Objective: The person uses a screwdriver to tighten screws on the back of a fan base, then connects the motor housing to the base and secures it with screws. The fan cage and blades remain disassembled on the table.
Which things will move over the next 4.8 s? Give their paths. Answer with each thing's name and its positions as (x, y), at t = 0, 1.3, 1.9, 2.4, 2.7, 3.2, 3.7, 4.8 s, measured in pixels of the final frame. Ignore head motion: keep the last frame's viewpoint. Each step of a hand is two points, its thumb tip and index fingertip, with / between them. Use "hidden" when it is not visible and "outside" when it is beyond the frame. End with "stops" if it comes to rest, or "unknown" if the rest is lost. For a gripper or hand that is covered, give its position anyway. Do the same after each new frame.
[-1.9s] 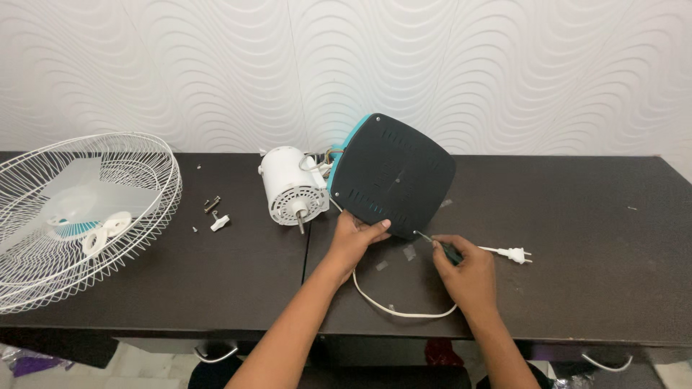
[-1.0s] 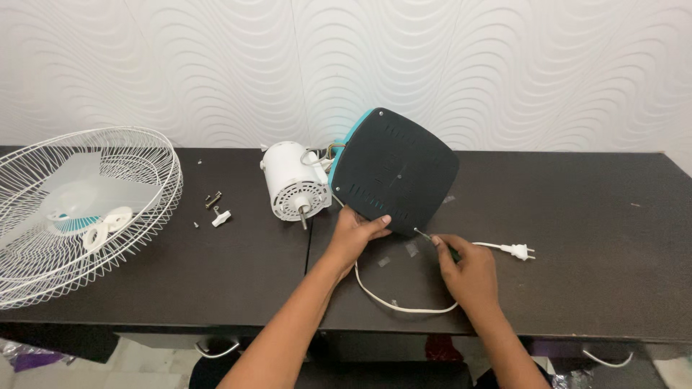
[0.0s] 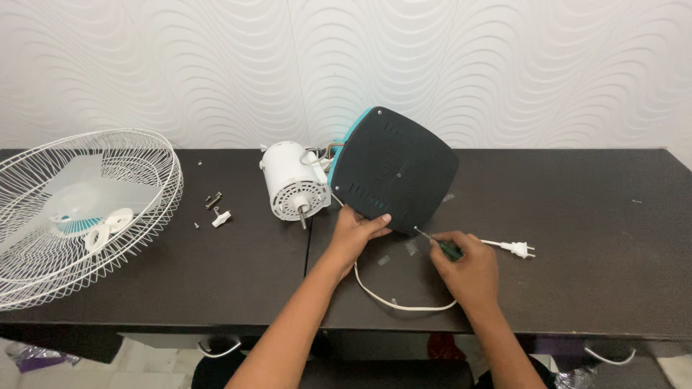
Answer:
green-handled screwdriver: (443, 245) (437, 247) (437, 243) (401, 247) (358, 256) (281, 262) (286, 261) (292, 258)
left hand: (387, 215)/(377, 200) (388, 213)/(376, 195) (387, 214)/(375, 194) (369, 235)/(353, 212) (265, 238)/(271, 233) (198, 230)/(196, 214) (191, 230)/(187, 213) (200, 230)/(188, 210)
right hand: (434, 248)/(437, 240) (427, 245)/(430, 244) (431, 238)/(427, 238) (390, 248)/(389, 224) (350, 260)/(341, 253) (280, 273)/(269, 264) (278, 272)/(272, 258) (282, 268)/(277, 254)

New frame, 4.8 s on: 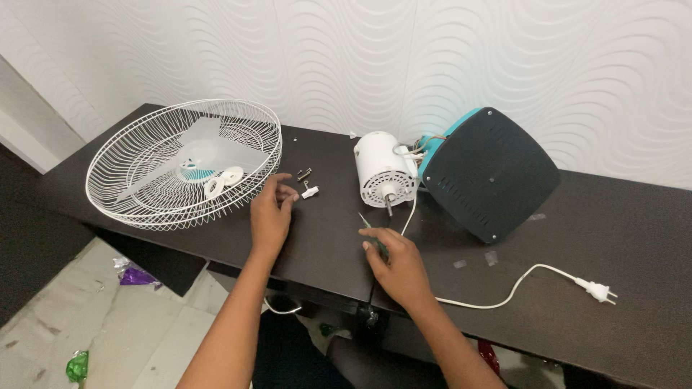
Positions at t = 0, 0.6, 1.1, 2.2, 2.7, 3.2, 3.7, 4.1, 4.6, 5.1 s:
black and teal fan base: (489, 175) (489, 175) (495, 168) (472, 178) (460, 173) (467, 177) (471, 180) (475, 180) (480, 180) (483, 181)
green-handled screwdriver: (376, 240) (487, 247) (525, 243) (561, 233) (557, 233) (548, 236) (547, 239) (545, 237) (546, 237) (560, 235)
small silver screw: hidden hidden hidden (535, 223) (530, 223) (523, 226) (522, 229) (522, 228) (523, 228) (530, 227)
left hand: (295, 197)/(289, 177) (465, 237)/(491, 205) (512, 252)/(544, 227) (438, 187)/(429, 177) (424, 187)/(411, 180) (433, 187)/(415, 182) (437, 188)/(418, 183) (440, 188)/(430, 181) (450, 190)/(442, 181) (470, 199)/(454, 183)
right hand: (366, 246)/(362, 232) (466, 240)/(464, 232) (509, 243)/(502, 245) (536, 229)/(538, 226) (532, 229)/(534, 225) (525, 231)/(528, 228) (523, 233)/(526, 230) (521, 232)/(527, 229) (522, 233)/(530, 232) (534, 229)/(543, 221)

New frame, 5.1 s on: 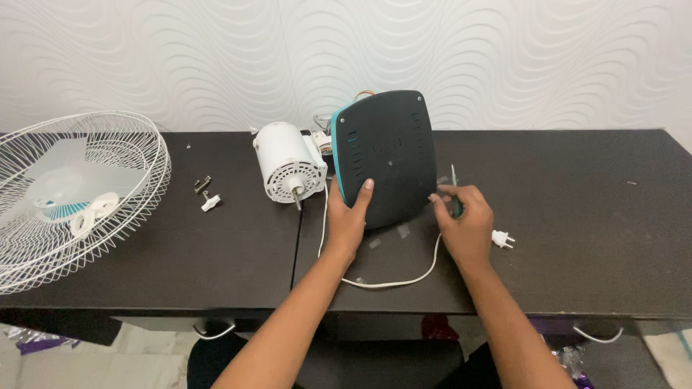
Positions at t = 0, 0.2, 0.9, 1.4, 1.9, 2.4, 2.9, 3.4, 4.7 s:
green-handled screwdriver: (456, 199) (463, 200) (463, 219) (465, 220) (461, 220) (462, 220) (459, 222) (455, 216) (450, 215)
right hand: (434, 198)/(441, 188) (455, 197)/(458, 179) (453, 212)/(450, 205) (455, 218)/(456, 208) (451, 221)/(452, 211) (452, 220)/(453, 211) (451, 217)/(451, 215) (444, 214)/(447, 209) (442, 218)/(454, 209)

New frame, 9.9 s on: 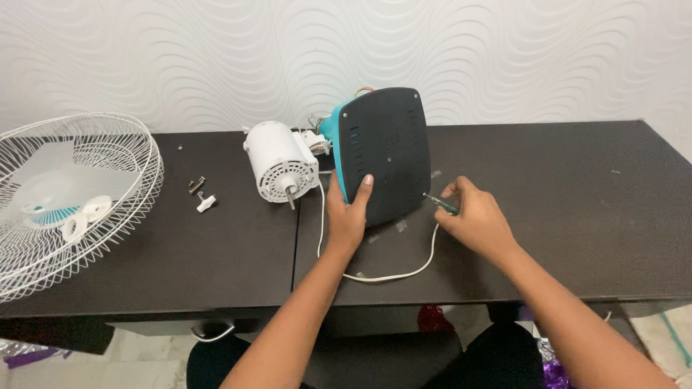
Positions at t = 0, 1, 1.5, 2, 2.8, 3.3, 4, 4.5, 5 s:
right hand: (444, 212)/(452, 201) (438, 211)/(445, 199) (441, 200)/(444, 199) (443, 209)/(446, 205) (443, 210)/(448, 202) (442, 204)/(447, 204) (436, 198)/(436, 210) (445, 203)/(446, 194) (445, 206)/(446, 199)

